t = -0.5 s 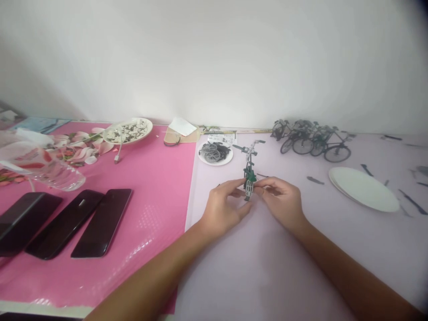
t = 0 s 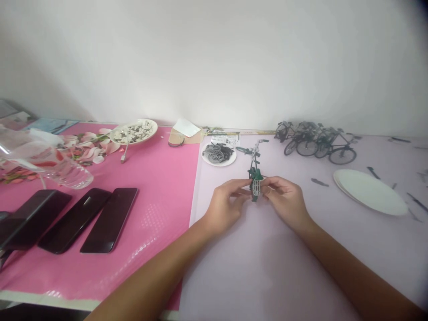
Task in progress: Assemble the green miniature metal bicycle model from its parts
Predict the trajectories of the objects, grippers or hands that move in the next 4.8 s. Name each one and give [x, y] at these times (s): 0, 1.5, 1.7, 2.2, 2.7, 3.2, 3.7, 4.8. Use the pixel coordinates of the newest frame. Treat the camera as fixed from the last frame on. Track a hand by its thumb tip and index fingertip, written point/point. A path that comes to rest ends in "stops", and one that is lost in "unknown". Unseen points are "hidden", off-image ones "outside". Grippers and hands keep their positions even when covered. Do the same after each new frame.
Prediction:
green miniature bicycle model: [255, 175] [247, 177] [243, 176] [245, 168] [244, 169] [261, 180] [255, 177] [223, 159]
left hand: [249, 197]/[255, 181] [248, 194]/[246, 189] [244, 192]/[243, 187] [241, 188]/[243, 184] [246, 180]/[248, 185] [260, 196]/[257, 200] [258, 192]/[253, 197] [231, 171]/[228, 177]
right hand: [260, 186]/[261, 188] [256, 187]/[258, 188] [257, 190]/[252, 188] [252, 188]/[248, 183] [251, 190]/[246, 187] [260, 185]/[259, 187] [271, 180]/[262, 184] [269, 191]/[266, 191]

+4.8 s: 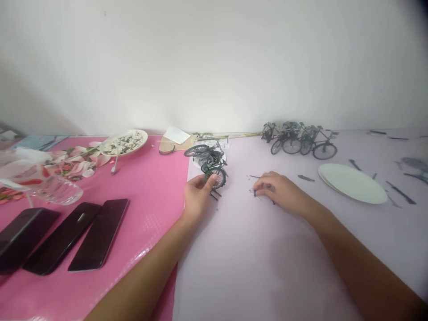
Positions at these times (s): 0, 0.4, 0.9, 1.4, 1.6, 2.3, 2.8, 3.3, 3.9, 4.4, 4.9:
green miniature bicycle model: [210, 163] [212, 165] [212, 166] [210, 165] [208, 165] [224, 170] [227, 172] stops
left hand: [217, 174]/[217, 180] [218, 174]/[218, 180] [219, 175]/[218, 178] [217, 174]/[217, 180] [220, 175]/[219, 183] [234, 185]/[227, 197] [237, 186]/[226, 199] [239, 188]/[236, 195] [238, 187]/[217, 202] [238, 187]/[227, 203] [232, 184]/[234, 184]
right hand: [257, 190]/[255, 191] [262, 184]/[262, 187] [259, 188]/[261, 191] [256, 188]/[263, 196] [257, 182]/[260, 189] [241, 184]/[240, 188] [242, 182]/[241, 190] [242, 185]/[238, 192] [243, 185]/[240, 191] [242, 185]/[241, 194] [243, 184]/[242, 185]

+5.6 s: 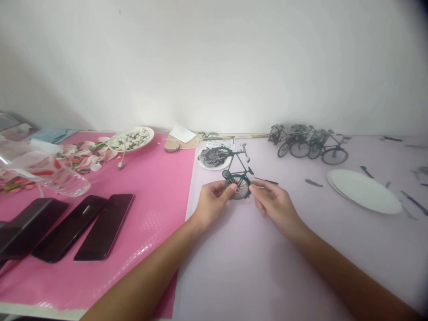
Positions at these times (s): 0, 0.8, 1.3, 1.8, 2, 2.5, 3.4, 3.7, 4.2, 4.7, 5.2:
green miniature bicycle model: [235, 173] [210, 159] [223, 167] [239, 176] stops
left hand: [239, 184]/[239, 188] [218, 171]/[218, 179] [230, 178]/[226, 189] [244, 191]/[237, 205] [245, 191]/[235, 206] [244, 190]/[235, 205] [243, 189]/[236, 204] [242, 189]/[233, 206] [243, 190]/[238, 203] [243, 189]/[239, 202] [241, 190]/[232, 205]
right hand: [252, 185]/[249, 186] [256, 192]/[256, 195] [255, 187]/[256, 191] [251, 191]/[250, 196] [251, 191]/[250, 197] [248, 191]/[249, 195] [249, 196]/[243, 194] stops

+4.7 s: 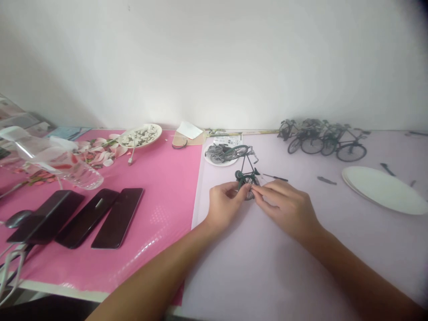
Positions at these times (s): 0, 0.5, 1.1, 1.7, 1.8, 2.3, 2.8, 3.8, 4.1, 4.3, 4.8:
left hand: [252, 185]/[247, 198] [250, 186]/[241, 201] [248, 188]/[244, 200] [250, 187]/[244, 201] [250, 187]/[242, 202] [251, 186]/[238, 202] [251, 188]/[242, 201] [250, 188]/[243, 201] stops
right hand: [259, 192]/[255, 192] [258, 192]/[253, 191] [257, 192]/[253, 193] [257, 192]/[253, 194] [257, 191]/[254, 193] [255, 190]/[257, 192] [255, 190]/[257, 200] [256, 189]/[259, 202] [256, 189]/[261, 204] [254, 190]/[256, 198] [254, 193]/[257, 202]

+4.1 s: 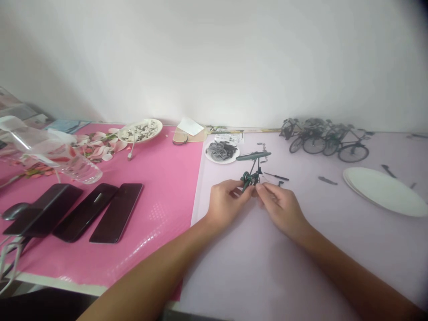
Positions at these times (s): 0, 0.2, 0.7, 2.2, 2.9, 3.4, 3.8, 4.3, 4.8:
green miniature bicycle model: [253, 170] [253, 171] [254, 171] [256, 173] [257, 173] [224, 151] [225, 153] [229, 159] [229, 160]
left hand: [252, 186]/[244, 200] [251, 187]/[245, 199] [253, 185]/[246, 199] [254, 188]/[246, 201] [255, 187]/[247, 200] [226, 161]/[223, 162] [230, 164]/[219, 157] [236, 171]/[224, 163] [238, 171]/[225, 166]
right hand: [257, 186]/[261, 202] [255, 188]/[257, 196] [255, 190]/[257, 200] [257, 194]/[260, 196] [258, 188]/[263, 202] [261, 186]/[259, 195] [298, 165]/[290, 171] [287, 167]/[284, 170] [281, 182]/[277, 185]

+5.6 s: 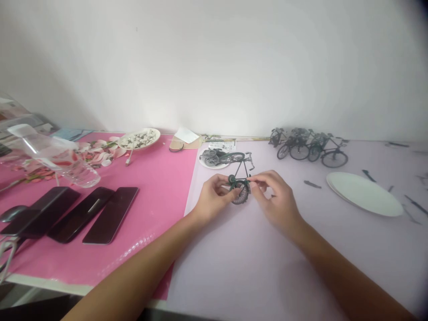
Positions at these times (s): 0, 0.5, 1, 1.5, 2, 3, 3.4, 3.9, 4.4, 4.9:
green miniature bicycle model: [238, 176] [244, 182] [244, 184] [247, 187] [232, 174] [221, 167] [231, 174] [243, 184] stops
tiny dark screw: hidden hidden hidden hidden hidden [219, 206] [238, 190] [240, 188] stops
left hand: [243, 189]/[232, 183] [247, 195]/[242, 186] [247, 198]/[243, 187] [246, 193]/[244, 189] [232, 176]/[230, 178] [221, 169]/[221, 175] [230, 176]/[233, 175] [243, 188]/[246, 184] [242, 188]/[242, 181] [241, 187]/[240, 180]
right hand: [254, 184]/[250, 182] [250, 187]/[247, 187] [253, 185]/[250, 183] [253, 187]/[251, 188] [257, 186]/[255, 184] [225, 206]/[225, 210] [243, 190]/[240, 190] [244, 187]/[241, 187] stops

